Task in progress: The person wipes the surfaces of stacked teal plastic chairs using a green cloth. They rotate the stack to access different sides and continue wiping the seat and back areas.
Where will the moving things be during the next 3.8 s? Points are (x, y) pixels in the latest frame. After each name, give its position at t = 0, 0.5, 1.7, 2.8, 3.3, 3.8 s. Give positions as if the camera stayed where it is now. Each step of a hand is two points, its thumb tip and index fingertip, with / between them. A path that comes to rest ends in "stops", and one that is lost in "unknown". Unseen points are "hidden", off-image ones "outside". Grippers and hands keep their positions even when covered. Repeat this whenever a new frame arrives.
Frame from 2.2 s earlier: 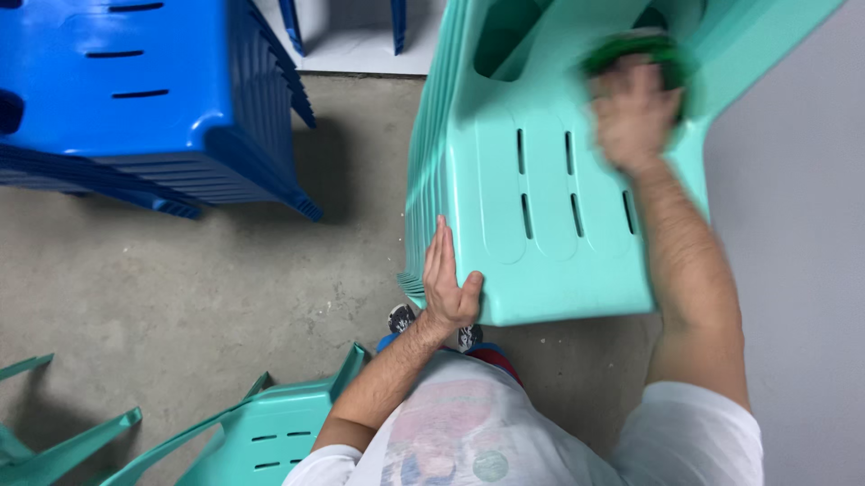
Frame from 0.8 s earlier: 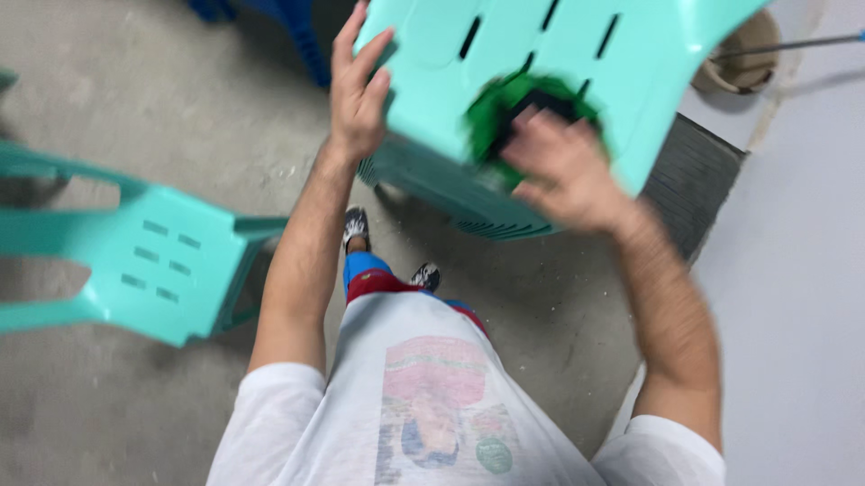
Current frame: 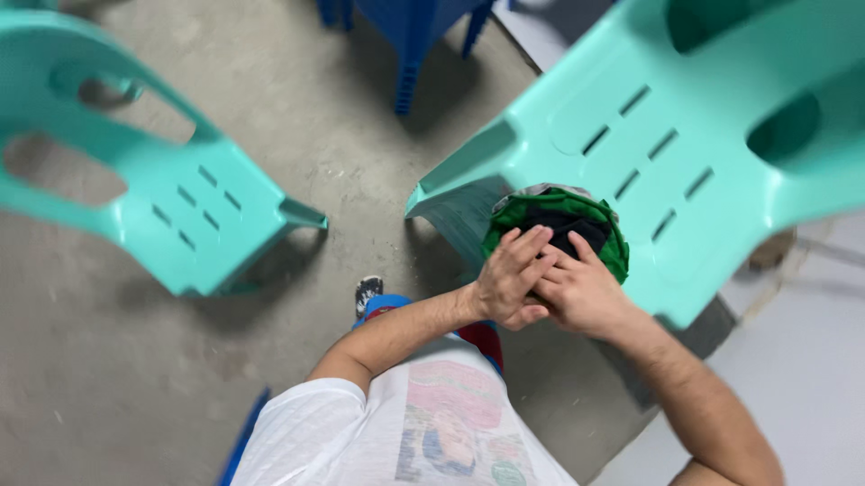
green and black cloth: (558, 235) (523, 188) (524, 222) (426, 198) (455, 211) (513, 238)
left hand: (547, 305)/(549, 249) (566, 240)/(511, 198) (541, 215)/(487, 188) (423, 199)/(418, 192) (458, 202)/(456, 203) (544, 234)/(499, 219)
right hand: (544, 305)/(522, 280) (475, 137)/(478, 147) (440, 1)/(426, 35) (445, 131)/(417, 91) (455, 133)/(431, 98) (446, 39)/(421, 4)

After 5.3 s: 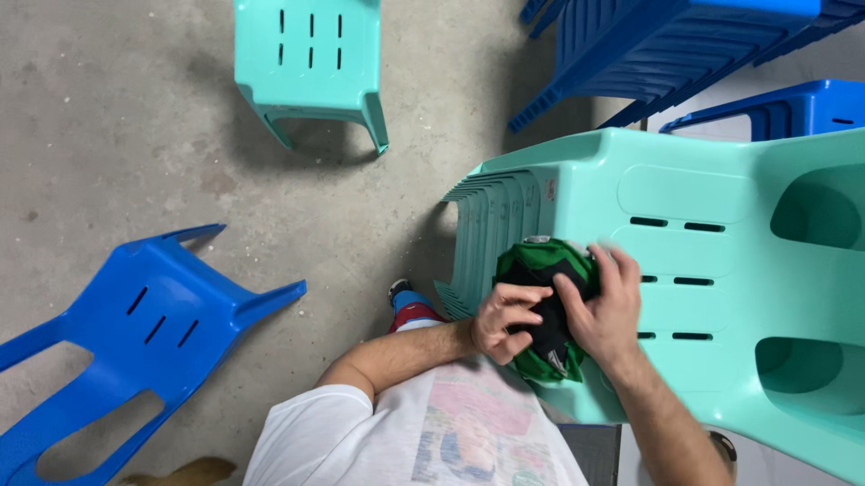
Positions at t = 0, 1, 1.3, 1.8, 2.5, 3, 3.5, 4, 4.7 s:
green and black cloth: (546, 305) (624, 217) (636, 267) (580, 226) (599, 322) (455, 310) (572, 315) (594, 279) (582, 181)
left hand: (529, 335)/(538, 317) (531, 309)/(516, 234) (528, 295)/(515, 223) (500, 280)/(522, 224) (508, 383)/(513, 343) (409, 361)/(410, 343) (492, 407)/(493, 361) (588, 330)/(569, 258) (590, 187)/(567, 150)
right hand: (562, 283)/(589, 255) (592, 223)/(612, 186) (627, 262)/(662, 235) (533, 233)/(584, 182) (566, 344)/(564, 321) (447, 327)/(447, 312) (560, 346)/(542, 320) (647, 245)/(642, 216) (639, 163)/(656, 135)

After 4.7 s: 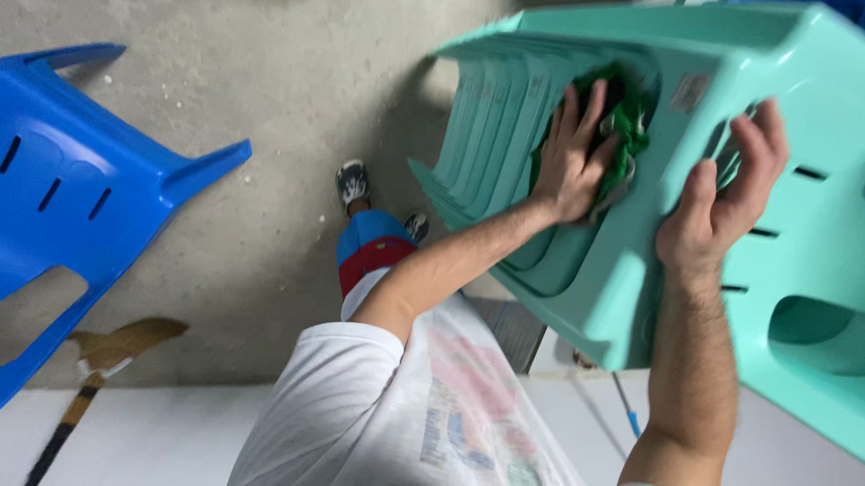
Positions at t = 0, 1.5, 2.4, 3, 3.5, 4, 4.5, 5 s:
green and black cloth: (601, 142) (591, 215) (633, 255) (671, 356) (664, 299) (828, 354) outside (715, 444)
left hand: (610, 152)/(594, 96) (571, 221)/(597, 200) (703, 93)/(705, 83) (711, 98)/(710, 91) (724, 144)/(717, 123) (769, 216)/(829, 157) (756, 193)/(814, 151) (767, 180)/(820, 137)
right hand: (696, 161)/(728, 124) (574, 249)/(613, 211) (583, 263)/(630, 235) (625, 340)/(671, 324) (615, 301)/(659, 276) (787, 308)/(862, 336) outside (732, 432)/(723, 463)

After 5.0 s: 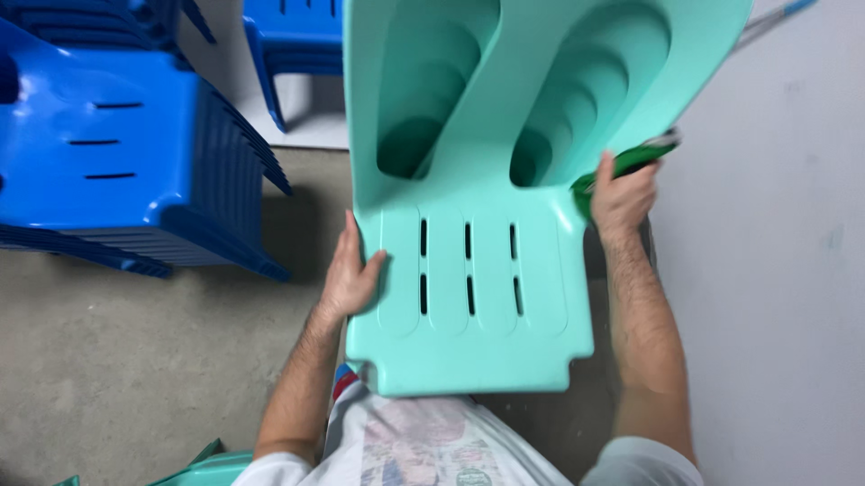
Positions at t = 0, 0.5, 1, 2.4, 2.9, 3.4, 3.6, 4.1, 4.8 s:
green and black cloth: (619, 169) (534, 343) (473, 346) (550, 260) (515, 224) (516, 227) (427, 322) (337, 316) (354, 284)
left hand: (382, 252)/(345, 211) (364, 334)/(342, 285) (371, 333)/(344, 281) (348, 323)/(331, 294) (326, 309)/(341, 303) (323, 315)/(329, 301) (322, 314)/(327, 297) (321, 369)/(280, 327) (339, 293)/(334, 260)
right hand: (605, 157)/(641, 153) (501, 381)/(502, 330) (457, 379)/(438, 343) (513, 287)/(500, 250) (473, 252)/(465, 216) (493, 262)/(487, 230) (435, 359)/(408, 336) (344, 375)/(337, 370) (345, 355)/(363, 287)

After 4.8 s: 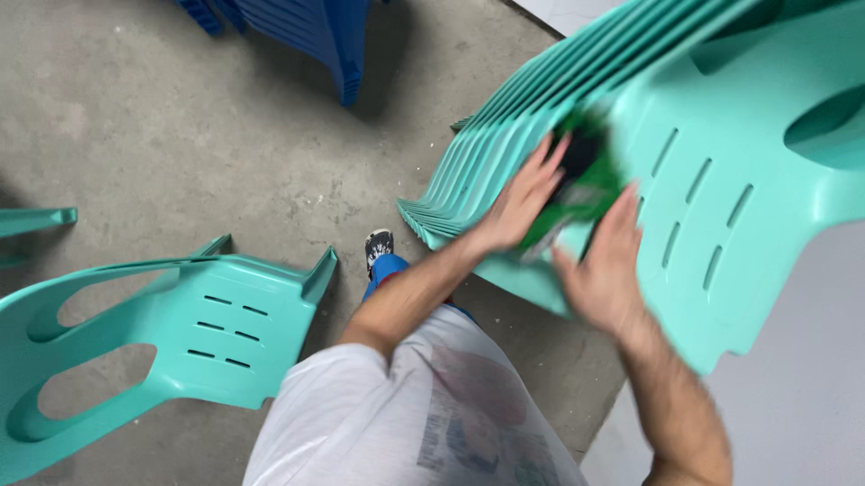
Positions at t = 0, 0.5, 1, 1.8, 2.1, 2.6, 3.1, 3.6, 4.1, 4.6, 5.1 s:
green and black cloth: (574, 178) (536, 187) (474, 154) (462, 170) (488, 196) (465, 173) (555, 225) (685, 273) (726, 287) (646, 326) (631, 319)
left hand: (553, 181)/(559, 140) (554, 201)/(551, 139) (488, 135)/(474, 135) (471, 158)/(468, 148) (483, 195)/(492, 175) (479, 165)/(476, 145) (555, 280)/(580, 235) (700, 323)/(735, 290) (720, 308)/(736, 290) (738, 332)/(757, 302) (739, 328)/(764, 301)
right hand: (546, 249)/(618, 187) (528, 273)/(593, 218) (530, 261)/(590, 210) (527, 259)/(580, 215) (530, 259)/(585, 215) (536, 252)/(590, 209) (685, 291)/(681, 236) (840, 409)/(836, 353) (675, 309)/(696, 299) (635, 337)/(638, 311) (635, 334)/(632, 306)

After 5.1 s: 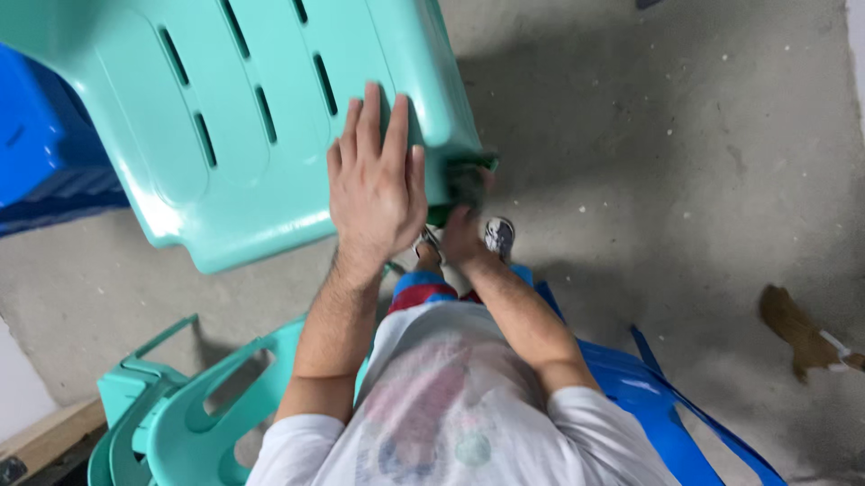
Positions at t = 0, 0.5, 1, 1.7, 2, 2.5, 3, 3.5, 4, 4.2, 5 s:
green and black cloth: (462, 184) (458, 182) (332, 147) (228, 92) (214, 37) outside hidden outside (324, 253) (243, 195) (107, 145)
left hand: (414, 150)/(396, 94) (375, 152)/(344, 96) (175, 236)/(110, 220) (158, 246)/(141, 209) (133, 164)/(88, 144) (147, 115)/(77, 92) (134, 116)/(72, 86) (160, 119)/(98, 92) (194, 230)/(161, 194) (186, 237)/(151, 199) (135, 243)/(159, 194)
right hand: (464, 201)/(468, 163) (471, 179)/(454, 161) (314, 213)/(289, 168) (234, 135)/(201, 85) (223, 93)/(184, 48) unknown

